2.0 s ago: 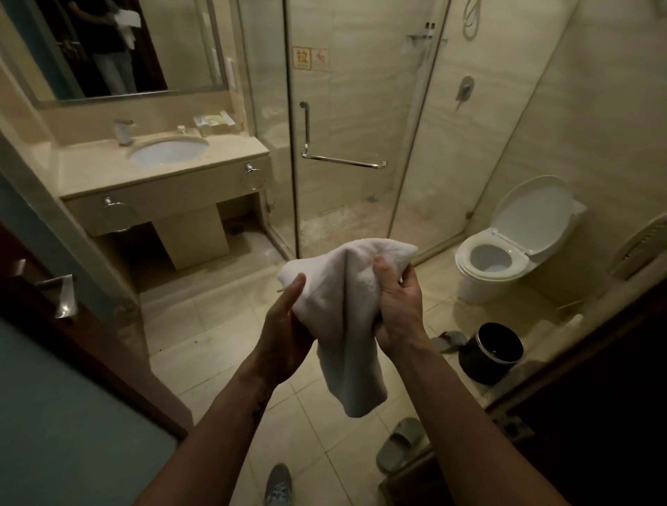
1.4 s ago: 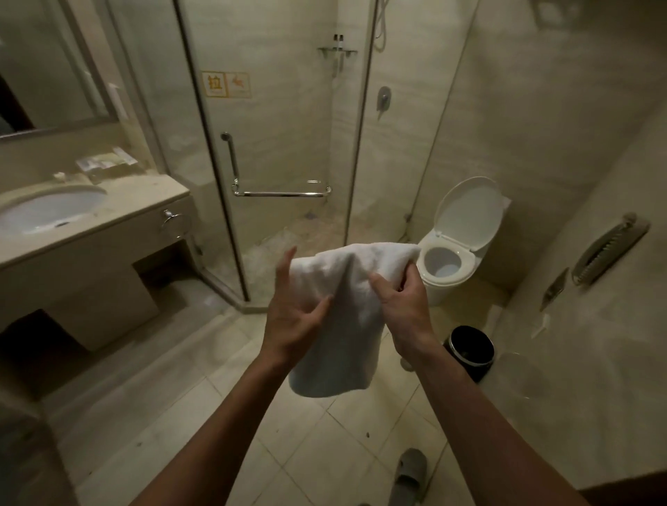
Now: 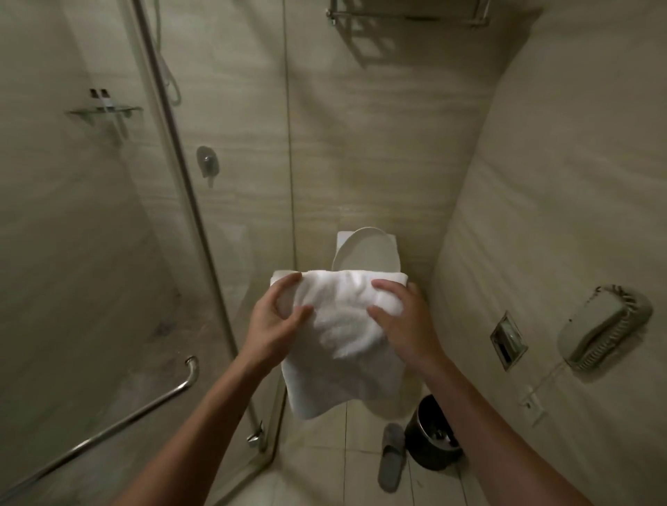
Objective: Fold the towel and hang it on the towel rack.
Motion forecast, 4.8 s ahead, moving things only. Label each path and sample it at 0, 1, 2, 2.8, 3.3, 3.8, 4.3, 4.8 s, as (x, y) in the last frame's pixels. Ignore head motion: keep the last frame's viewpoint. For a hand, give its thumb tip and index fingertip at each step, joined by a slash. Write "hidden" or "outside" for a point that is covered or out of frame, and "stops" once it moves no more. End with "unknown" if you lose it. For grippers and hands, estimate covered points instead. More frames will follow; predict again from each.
white towel with red flower logo: (342, 336) (378, 207) (366, 150) (382, 105) (372, 87) (355, 76) (351, 66) (353, 69)
left hand: (312, 304)/(301, 275) (369, 179)/(379, 158) (367, 121)/(381, 114) (383, 71)/(391, 72) (369, 56)/(380, 56) (356, 37)/(374, 20) (358, 21)/outside (361, 19)/(359, 14)
right hand: (367, 304)/(369, 283) (398, 200)/(402, 187) (390, 120)/(391, 107) (400, 71)/(395, 75) (397, 53)/(399, 41) (386, 28)/(376, 30) (367, 20)/(371, 5) (371, 15)/(376, 10)

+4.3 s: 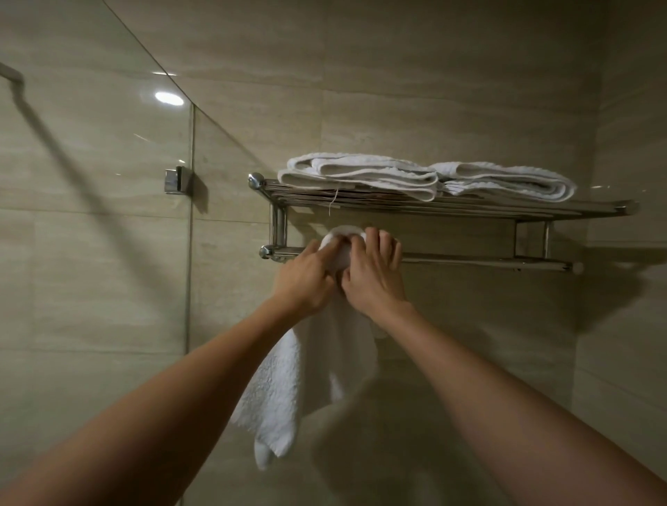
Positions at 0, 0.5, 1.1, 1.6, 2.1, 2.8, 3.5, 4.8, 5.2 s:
white towel with red flower logo: (316, 355) (321, 358) (327, 360) (333, 356) (330, 346) (352, 339) (356, 343) (359, 337) (355, 352)
left hand: (330, 272)/(342, 232) (334, 265)/(329, 254) (342, 250)/(325, 263) (343, 247)/(318, 249) (341, 248)/(321, 255) (343, 243)/(337, 251) (363, 252)/(348, 241) (325, 267)/(302, 257) (349, 262)/(341, 253)
right hand: (347, 268)/(353, 242) (356, 260)/(364, 249) (365, 266)/(385, 258) (371, 257)/(373, 250) (358, 265)/(363, 256) (358, 242)/(366, 249) (370, 225)/(374, 232) (378, 255)/(378, 245) (373, 259)/(367, 245)

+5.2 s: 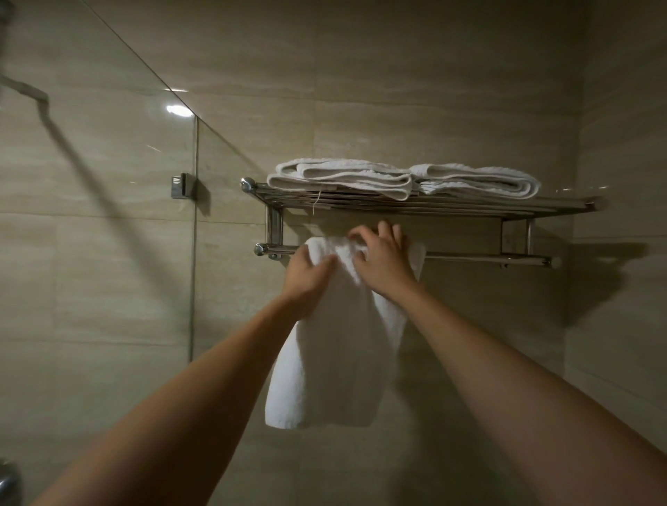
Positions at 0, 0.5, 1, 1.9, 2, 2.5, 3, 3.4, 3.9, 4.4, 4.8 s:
white towel with red flower logo: (339, 339) (388, 340) (383, 350) (331, 353) (330, 349) (325, 331) (317, 338) (314, 328) (325, 341) (342, 338) (335, 339)
left hand: (333, 256)/(326, 248) (342, 266)/(352, 254) (344, 239)/(371, 257) (317, 238)/(292, 226) (315, 243)/(295, 223) (309, 228)/(301, 230) (308, 216)/(301, 209) (311, 217)/(301, 218) (309, 220)/(296, 217) (311, 219)/(298, 217) (302, 227)/(298, 226)
right hand: (356, 254)/(351, 241) (369, 225)/(370, 242) (372, 204)/(361, 227) (365, 239)/(376, 253) (365, 238)/(375, 253) (368, 232)/(390, 229) (364, 234)/(360, 224) (368, 229)/(373, 230) (376, 239)/(369, 234) (372, 236)/(374, 240) (352, 233)/(359, 252)

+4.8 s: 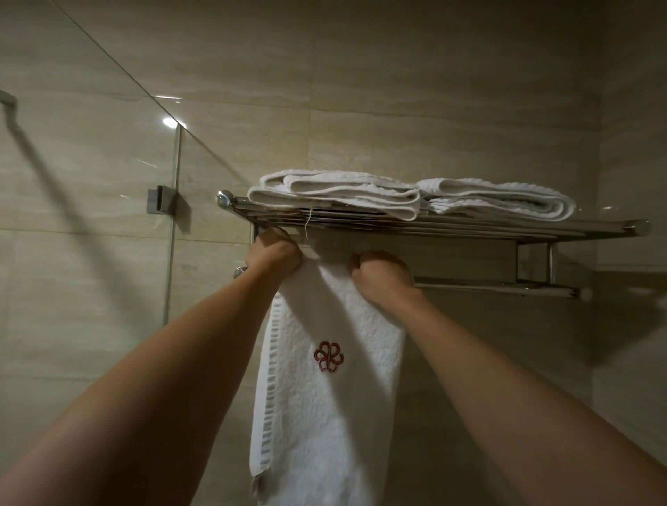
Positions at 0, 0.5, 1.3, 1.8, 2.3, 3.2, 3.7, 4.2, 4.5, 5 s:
white towel with red flower logo: (328, 384) (334, 387) (322, 387) (331, 382) (330, 382) (337, 368) (344, 368) (344, 364) (343, 365) (344, 357)
left hand: (292, 248)/(288, 247) (316, 254)/(304, 264) (325, 257)/(317, 265) (324, 245)/(308, 270) (327, 237)/(310, 261) (319, 249)/(308, 272) (319, 247)/(309, 277) (318, 253)/(306, 278) (318, 258)/(305, 285) (326, 249)/(301, 286)
right hand: (350, 256)/(358, 278) (340, 258)/(360, 285) (357, 267)/(368, 275) (357, 247)/(372, 282) (352, 243)/(369, 268) (374, 254)/(378, 279) (371, 248)/(385, 278) (369, 257)/(374, 261) (372, 264)/(381, 291) (379, 272)/(377, 266)

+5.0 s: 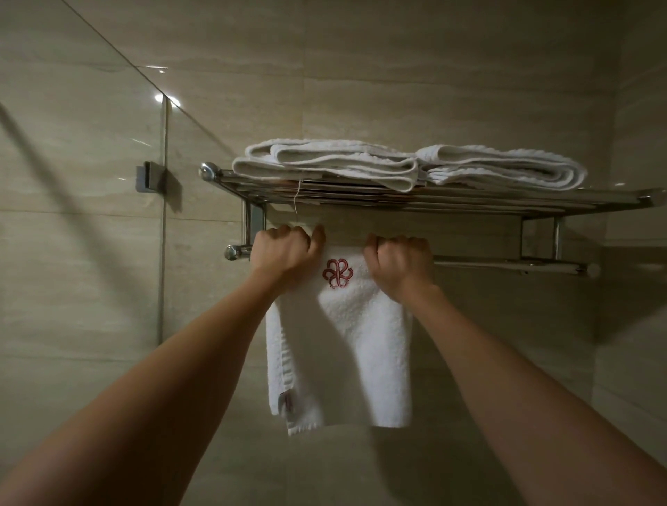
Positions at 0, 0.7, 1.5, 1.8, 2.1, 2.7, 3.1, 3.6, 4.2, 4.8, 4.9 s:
left hand: (320, 226)/(294, 264) (309, 244)/(301, 261) (312, 267)/(300, 236) (316, 285)/(305, 243) (310, 306)/(299, 257) (307, 350)/(288, 297) (297, 349)/(269, 288) (286, 348)/(267, 294) (296, 344)/(279, 320) (289, 339)/(277, 327) (293, 345)/(273, 326)
right hand: (376, 249)/(374, 243) (380, 250)/(381, 254) (373, 264)/(376, 234) (385, 282)/(388, 240) (396, 307)/(417, 268) (388, 347)/(405, 324) (402, 342)/(402, 335) (395, 319)/(393, 328) (391, 320)/(392, 322) (395, 322)/(409, 315) (399, 329)/(408, 315)

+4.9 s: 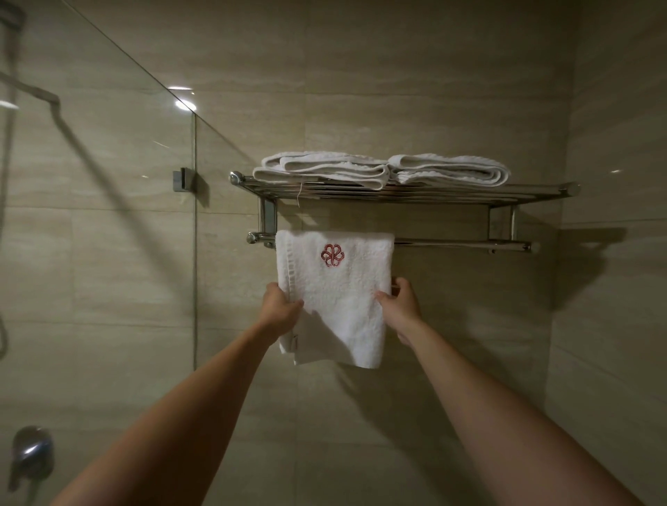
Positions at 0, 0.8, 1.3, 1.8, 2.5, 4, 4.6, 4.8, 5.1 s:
left hand: (299, 305)/(283, 292) (309, 340)/(291, 289) (284, 439)/(273, 359) outside/(222, 500) unknown
right hand: (379, 293)/(386, 283) (375, 323)/(384, 288) (336, 423)/(353, 360) outside/(343, 487) unknown

